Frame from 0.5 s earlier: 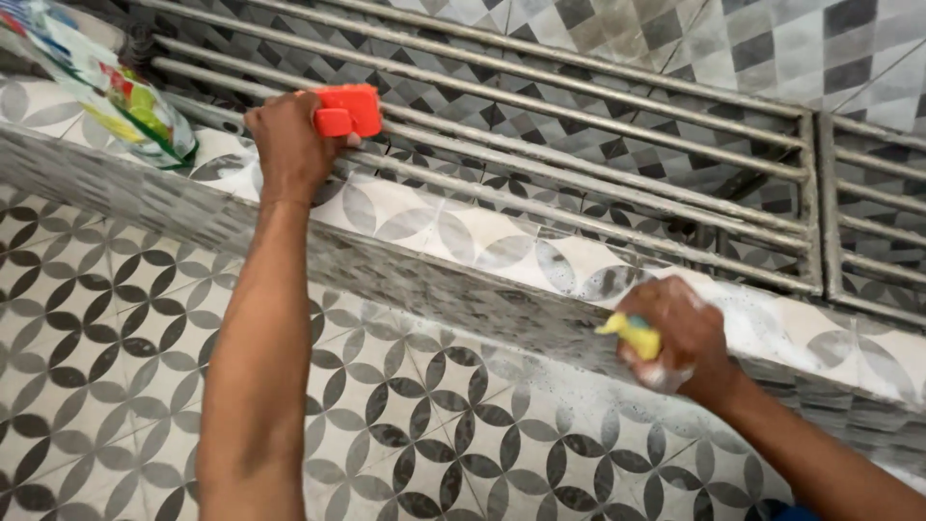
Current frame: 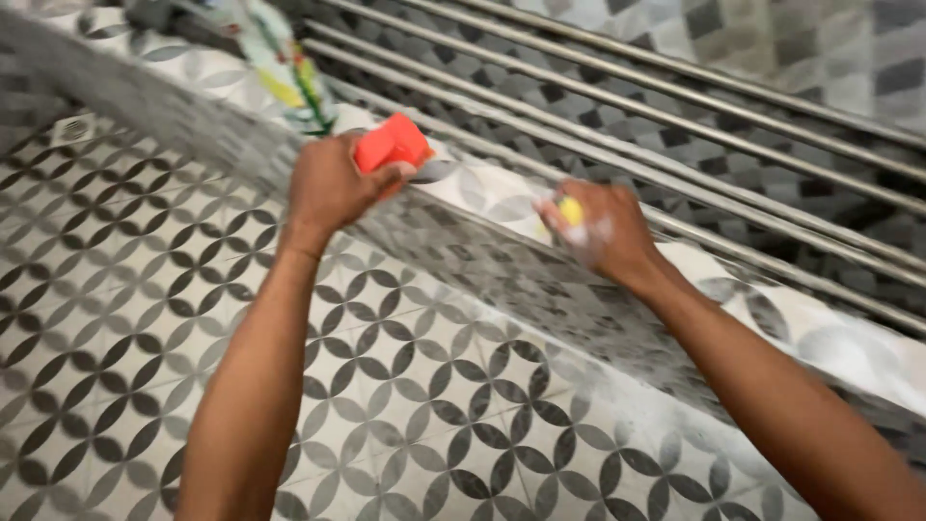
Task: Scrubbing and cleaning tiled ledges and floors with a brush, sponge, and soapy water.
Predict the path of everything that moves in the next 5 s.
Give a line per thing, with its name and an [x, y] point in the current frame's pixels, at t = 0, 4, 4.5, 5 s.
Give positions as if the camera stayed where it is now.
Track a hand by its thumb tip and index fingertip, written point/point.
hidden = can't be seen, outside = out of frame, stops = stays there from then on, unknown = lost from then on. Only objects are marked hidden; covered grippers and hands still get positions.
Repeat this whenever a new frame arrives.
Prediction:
red-orange scrub brush: [388, 146] [502, 166] [743, 276] [493, 185]
left hand: [407, 170]/[365, 162] [493, 126]/[479, 122] [739, 234]/[739, 220] [494, 158]/[471, 155]

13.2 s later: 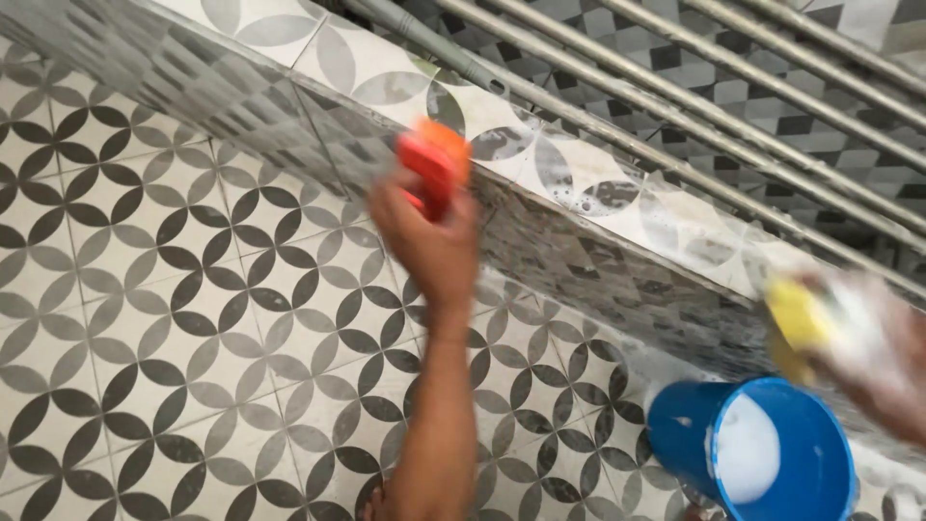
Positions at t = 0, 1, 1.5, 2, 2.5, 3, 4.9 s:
red-orange scrub brush: [433, 166] [592, 145] [392, 97] [624, 187] [451, 138] [461, 134] [391, 100]
yellow sponge: [796, 321] [535, 41] [702, 329] [801, 500] stops
gray long-handled floor brush: [398, 22] [398, 22] [398, 22] [398, 22] outside outside hidden
left hand: [459, 191]/[425, 178] [655, 163]/[656, 166] [460, 121]/[445, 42] [676, 209]/[717, 161] [504, 161]/[512, 89] [525, 147]/[529, 78] [435, 131]/[416, 76]
right hand: [776, 319]/[763, 288] [589, 79]/[591, 13] unknown

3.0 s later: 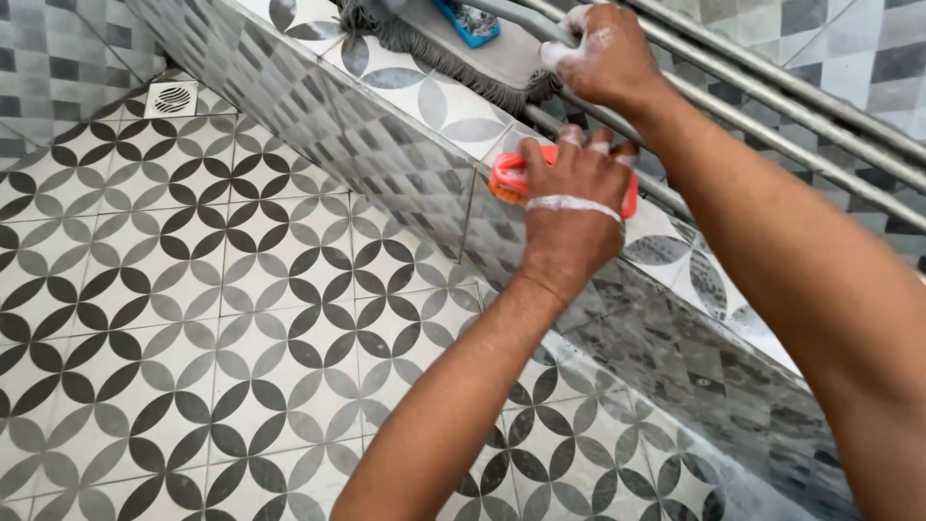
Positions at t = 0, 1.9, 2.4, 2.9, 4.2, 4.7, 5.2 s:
red-orange scrub brush: [557, 181] [501, 144] [577, 206] [682, 286] [654, 260] [808, 411] [718, 361]
gray long-handled floor brush: [492, 12] hidden hidden hidden hidden outside outside
left hand: [613, 202]/[629, 144] [532, 176]/[527, 127] [612, 239]/[624, 180] [717, 306]/[728, 279] [694, 301]/[728, 246] [909, 456]/[910, 421] [751, 401]/[796, 358]

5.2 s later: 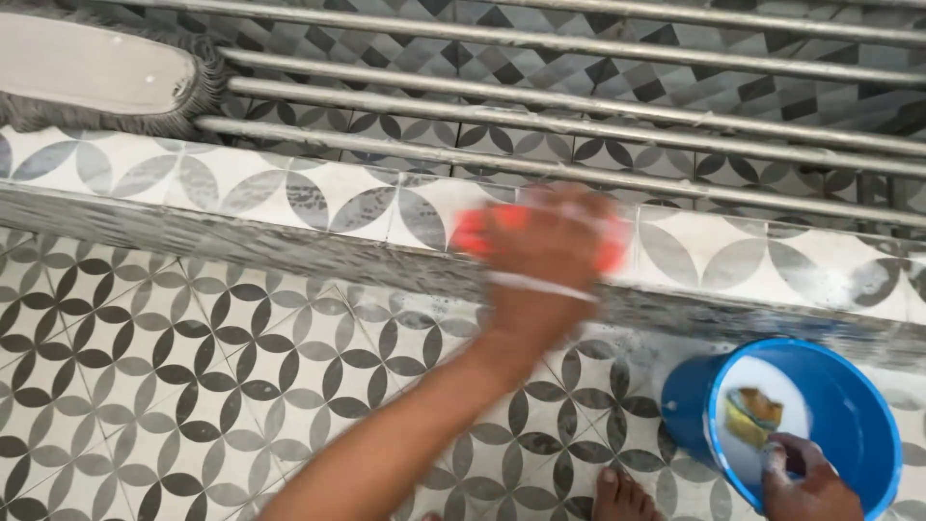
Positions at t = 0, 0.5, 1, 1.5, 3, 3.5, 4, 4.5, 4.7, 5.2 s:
red-orange scrub brush: [532, 237] [242, 162] [542, 174] [293, 124] [366, 86] [747, 149] [460, 99] [475, 122] [621, 147] [431, 114]
left hand: [580, 257]/[590, 197] [300, 148]/[255, 116] [580, 198]/[602, 133] [316, 149]/[302, 88] [398, 105]/[370, 73] [824, 155]/[845, 132] [475, 78]/[485, 54] [522, 119]/[501, 85] [702, 172]/[672, 122] [485, 116]/[454, 82]
right hand: [773, 446]/[778, 442] [766, 444]/[775, 441] [760, 437]/[763, 437] [751, 454]/[754, 453] [711, 437]/[718, 434] [703, 447]/[706, 444] [688, 434]/[692, 428] [678, 436]/[676, 434] [698, 439]/[688, 445] [703, 443]/[697, 438]

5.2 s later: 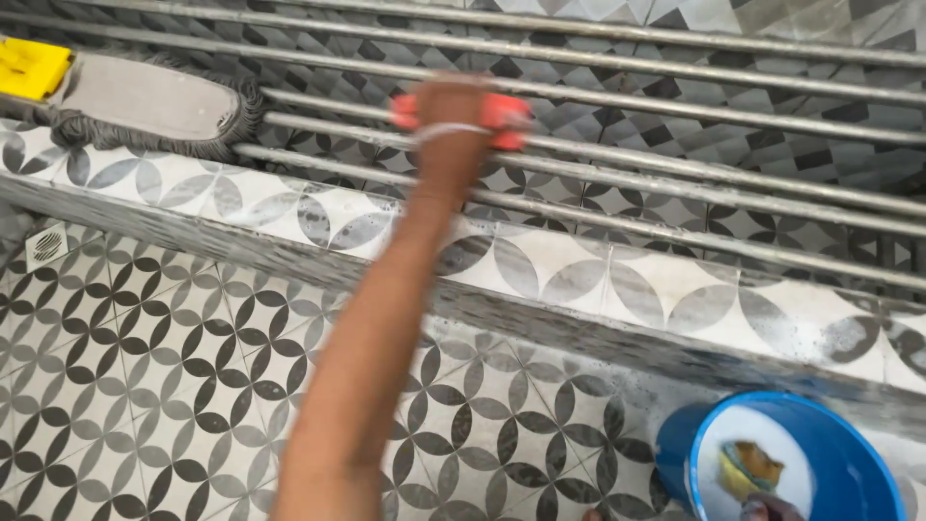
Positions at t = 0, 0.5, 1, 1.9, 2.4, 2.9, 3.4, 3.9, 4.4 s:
red-orange scrub brush: [463, 117] [560, 128] [531, 121] [620, 204] [326, 126] [581, 195] [358, 165] [460, 206] [455, 260]
left hand: [514, 121]/[486, 88] [587, 116]/[587, 121] [579, 132]/[567, 108] [655, 236]/[660, 215] [369, 127]/[323, 122] [684, 195]/[682, 196] [366, 137]/[360, 140] [460, 206]/[443, 211] [467, 283]/[432, 278]
right hand: [749, 493]/[743, 487] [756, 499]/[743, 485] [750, 476]/[745, 465] [809, 435]/[798, 423] [850, 457]/[838, 445] [868, 439]/[854, 432] [624, 219]/[646, 178] [611, 212]/[659, 175] [588, 280]/[651, 179]

